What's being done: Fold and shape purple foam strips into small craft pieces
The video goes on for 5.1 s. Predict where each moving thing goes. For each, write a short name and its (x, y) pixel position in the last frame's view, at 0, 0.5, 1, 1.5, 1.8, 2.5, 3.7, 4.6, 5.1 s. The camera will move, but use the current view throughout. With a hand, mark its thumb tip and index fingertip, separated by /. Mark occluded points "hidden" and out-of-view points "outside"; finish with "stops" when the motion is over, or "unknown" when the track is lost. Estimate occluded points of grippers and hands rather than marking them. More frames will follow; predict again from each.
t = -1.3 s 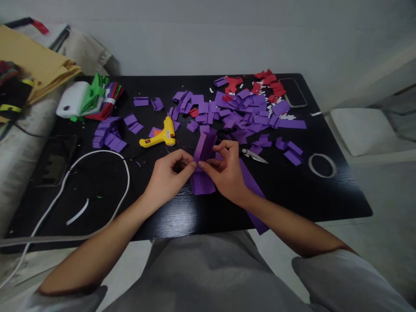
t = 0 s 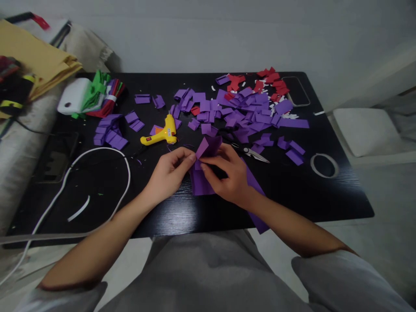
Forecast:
folded purple foam strip: (203, 165) (202, 163) (202, 163) (202, 163) (199, 161) (202, 167) (199, 170) (198, 172) (194, 165)
left hand: (200, 155)/(198, 163) (197, 155)/(197, 161) (200, 159)/(197, 160) (198, 157)/(197, 158) (201, 160)/(193, 148) (197, 160)/(195, 152) (198, 159)/(194, 152) (198, 162)/(193, 155) (194, 157)/(184, 150)
right hand: (204, 165)/(198, 162) (203, 166)/(197, 162) (203, 162)/(200, 160) (204, 163)/(196, 159) (202, 165)/(196, 162) (201, 161)/(204, 153) (201, 162)/(202, 152) (200, 166)/(202, 154) (201, 167)/(198, 161)

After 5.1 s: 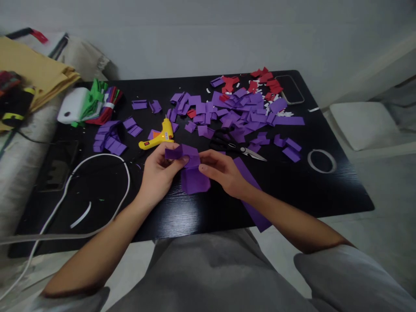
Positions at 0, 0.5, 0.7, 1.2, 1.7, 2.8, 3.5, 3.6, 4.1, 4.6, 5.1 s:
folded purple foam strip: (191, 166) (185, 163) (188, 165) (192, 166) (189, 162) (195, 152) (205, 160) (205, 161) (197, 172) (197, 172) (199, 179)
left hand: (191, 159)/(181, 152) (189, 156)/(180, 151) (189, 157)/(179, 152) (188, 159)/(181, 153) (190, 160)/(181, 153) (198, 168)/(187, 147) (197, 174)/(190, 155) (195, 176)/(191, 156) (197, 171)/(191, 152) (192, 165)/(190, 163) (191, 166)/(194, 166)
right hand: (198, 168)/(195, 162) (194, 178)/(194, 161) (198, 174)/(195, 161) (206, 168)/(196, 161) (192, 174)/(195, 164) (195, 169)/(200, 157) (196, 173)/(198, 150) (201, 168)/(201, 144) (195, 174)/(196, 164) (200, 168)/(202, 161) (194, 170)/(199, 168)

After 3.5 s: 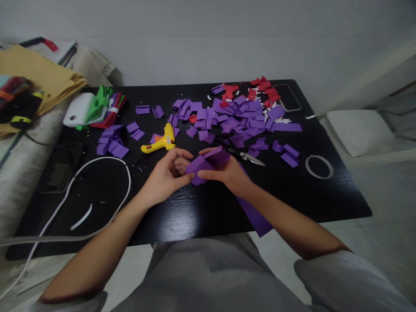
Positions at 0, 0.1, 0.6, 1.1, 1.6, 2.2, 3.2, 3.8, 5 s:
folded purple foam strip: (205, 164) (206, 165) (198, 175) (197, 176) (200, 183) (202, 187) (196, 187) (190, 185) (191, 182)
left hand: (197, 177)/(191, 159) (196, 179)/(192, 160) (198, 175)/(192, 156) (193, 169)/(191, 167) (192, 170)/(195, 170) (197, 170)/(192, 173) (197, 167)/(194, 169) (198, 174)/(195, 168) (196, 175)/(194, 172)
right hand: (196, 176)/(199, 155) (202, 172)/(202, 149) (195, 177)/(196, 168) (201, 172)/(202, 165) (195, 173)/(199, 171) (195, 179)/(199, 171) (195, 179)/(202, 166) stops

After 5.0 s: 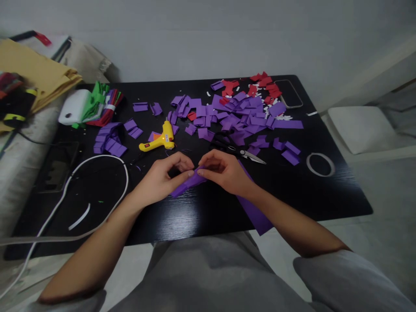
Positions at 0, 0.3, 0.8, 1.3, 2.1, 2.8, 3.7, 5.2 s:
folded purple foam strip: (190, 181) (186, 174) (197, 175) (207, 184) (199, 180) (206, 175) (201, 175) (199, 170)
left hand: (195, 173)/(193, 171) (188, 163)/(187, 158) (191, 164)/(193, 153) (193, 172)/(195, 156) (193, 163)/(191, 159) (198, 169)/(194, 157) (200, 165)/(195, 161) (200, 166)/(198, 165)
right hand: (196, 173)/(200, 166) (202, 163)/(203, 157) (203, 168)/(199, 155) (208, 168)/(201, 156) (204, 169)/(197, 153) (200, 166)/(202, 151) (198, 172)/(200, 155) (197, 165)/(199, 162)

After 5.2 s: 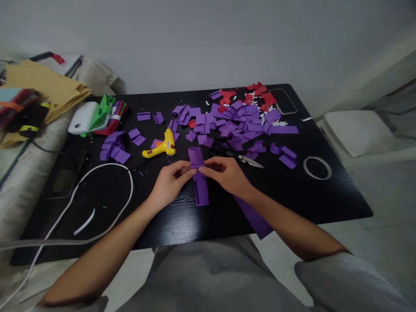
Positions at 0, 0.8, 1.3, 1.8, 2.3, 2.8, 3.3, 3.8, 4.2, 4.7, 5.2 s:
folded purple foam strip: (199, 175) (198, 175) (197, 177) (197, 178) (196, 179) (200, 173) (194, 170) (194, 166) (195, 164) (194, 169) (194, 161)
left hand: (200, 171)/(198, 170) (198, 170)/(195, 176) (198, 170)/(191, 176) (196, 169)/(183, 162) (191, 165)/(188, 163) (191, 183)/(200, 178) (186, 180)/(189, 179) (193, 185)/(187, 181) (192, 183)/(187, 176) (188, 179)/(188, 175) (191, 177)/(187, 176)
right hand: (197, 170)/(199, 167) (197, 170)/(200, 171) (197, 171)/(199, 172) (197, 169)/(202, 160) (196, 187)/(194, 171) (201, 175)/(201, 170) (201, 183)/(197, 178) (197, 191)/(201, 177) (197, 188)/(199, 173) (199, 183)/(198, 171) (197, 181)/(202, 170)

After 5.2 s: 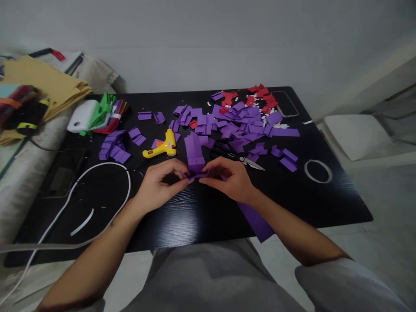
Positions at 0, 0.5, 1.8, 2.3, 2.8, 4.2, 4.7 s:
folded purple foam strip: (196, 162) (199, 159) (199, 170) (196, 168) (199, 165) (196, 174) (199, 169)
left hand: (192, 179)/(188, 177) (196, 176)/(189, 163) (189, 178)/(180, 175) (188, 180)/(184, 177) (190, 180)/(191, 178) (183, 174)/(196, 172) (183, 165)/(184, 164)
right hand: (198, 183)/(203, 172) (199, 176)/(206, 166) (207, 178)/(202, 173) (206, 178)/(200, 176) (205, 178)/(198, 174) (209, 165)/(202, 162) (201, 169)/(206, 160)

